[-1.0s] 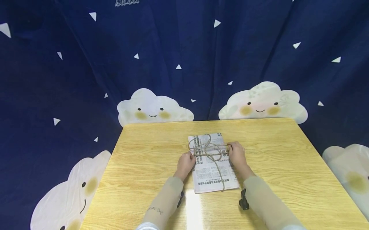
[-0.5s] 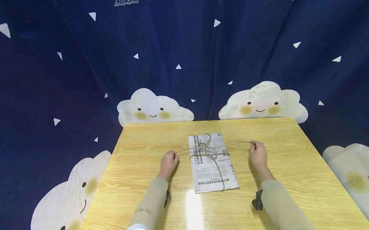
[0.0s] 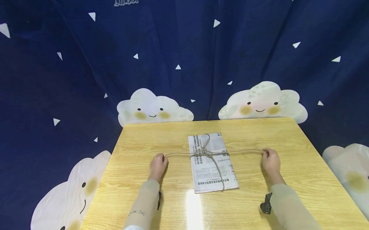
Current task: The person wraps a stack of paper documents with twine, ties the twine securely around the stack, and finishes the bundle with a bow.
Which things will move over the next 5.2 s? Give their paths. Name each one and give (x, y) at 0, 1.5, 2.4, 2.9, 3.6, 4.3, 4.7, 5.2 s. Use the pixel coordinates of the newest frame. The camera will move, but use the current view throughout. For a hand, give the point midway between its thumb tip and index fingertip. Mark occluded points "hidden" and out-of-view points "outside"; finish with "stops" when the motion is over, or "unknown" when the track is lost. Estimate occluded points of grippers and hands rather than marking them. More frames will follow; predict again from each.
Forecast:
left hand: (167, 160) (198, 159) (186, 155) (180, 156) (175, 157) (180, 156) (198, 151) (200, 157)
right hand: (265, 151) (220, 158) (236, 151) (245, 151) (250, 156) (245, 154) (223, 152) (224, 155)

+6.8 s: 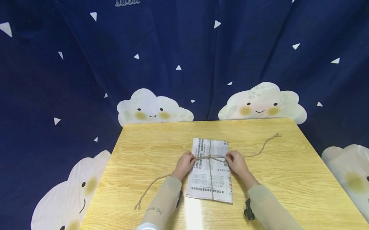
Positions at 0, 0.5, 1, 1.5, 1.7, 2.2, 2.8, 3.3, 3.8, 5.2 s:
left hand: (197, 160) (197, 159) (197, 156) (197, 157) (195, 158) (194, 158) (192, 161) (187, 150) (203, 144) (210, 153)
right hand: (227, 157) (225, 158) (226, 156) (227, 157) (228, 157) (230, 156) (228, 158) (228, 159) (228, 159) (244, 150)

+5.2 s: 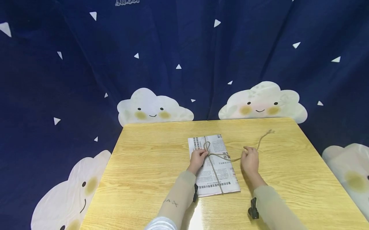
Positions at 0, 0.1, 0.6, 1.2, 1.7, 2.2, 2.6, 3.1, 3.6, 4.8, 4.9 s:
right hand: (245, 149) (252, 149) (257, 151) (260, 151) (249, 139) (227, 149) (221, 146) (234, 158) (224, 150) (223, 148) (221, 148)

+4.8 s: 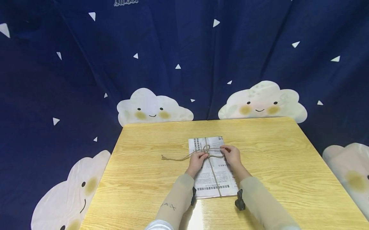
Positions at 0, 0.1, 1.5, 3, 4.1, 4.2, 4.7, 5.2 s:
left hand: (210, 154) (210, 155) (213, 154) (190, 150) (200, 154) (201, 155) (206, 160) (204, 153)

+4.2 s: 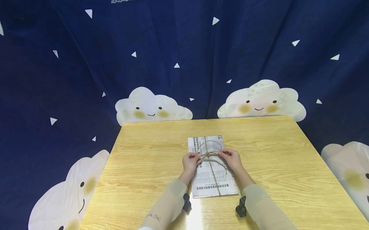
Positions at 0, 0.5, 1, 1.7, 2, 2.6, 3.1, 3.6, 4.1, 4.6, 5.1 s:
left hand: (201, 155) (205, 159) (203, 152) (204, 152) (201, 154) (204, 157) (204, 152) (207, 149) (205, 155) (208, 154) (207, 148)

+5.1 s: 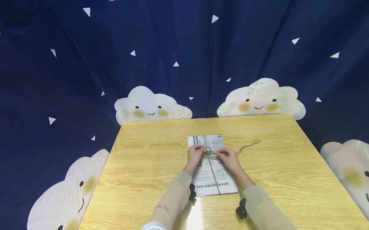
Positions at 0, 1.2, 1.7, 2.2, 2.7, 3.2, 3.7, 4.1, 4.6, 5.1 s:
brown jute twine: (209, 153) (209, 155) (210, 158) (213, 162) (213, 162) (213, 161) (210, 156) (207, 154) (205, 156) (204, 155)
left hand: (207, 147) (207, 150) (213, 152) (219, 162) (217, 164) (217, 161) (210, 153) (205, 152) (194, 153) (189, 153)
right hand: (218, 153) (210, 171) (209, 177) (209, 180) (209, 180) (210, 178) (218, 161) (223, 151) (225, 147) (227, 146)

